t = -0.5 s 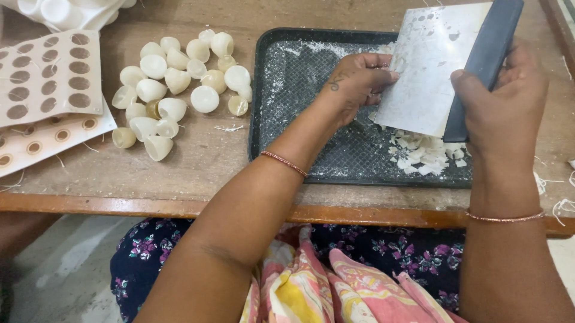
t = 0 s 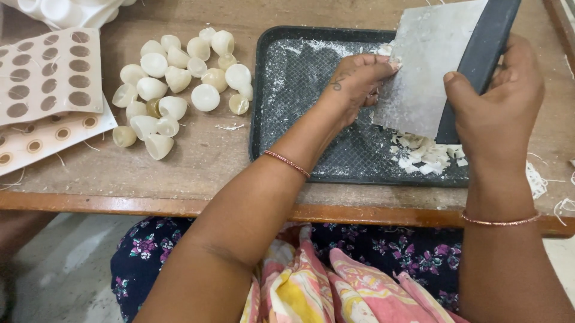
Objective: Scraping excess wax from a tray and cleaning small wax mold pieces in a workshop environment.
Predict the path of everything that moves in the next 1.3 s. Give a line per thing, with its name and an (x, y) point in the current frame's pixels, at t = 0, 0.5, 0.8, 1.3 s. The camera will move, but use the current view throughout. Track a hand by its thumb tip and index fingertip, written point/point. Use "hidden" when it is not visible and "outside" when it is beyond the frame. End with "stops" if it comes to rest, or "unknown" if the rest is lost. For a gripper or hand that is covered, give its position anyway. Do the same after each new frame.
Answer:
right hand: (454, 74)/(481, 41) (460, 71)/(486, 35) (468, 71)/(490, 36) (465, 71)/(488, 32)

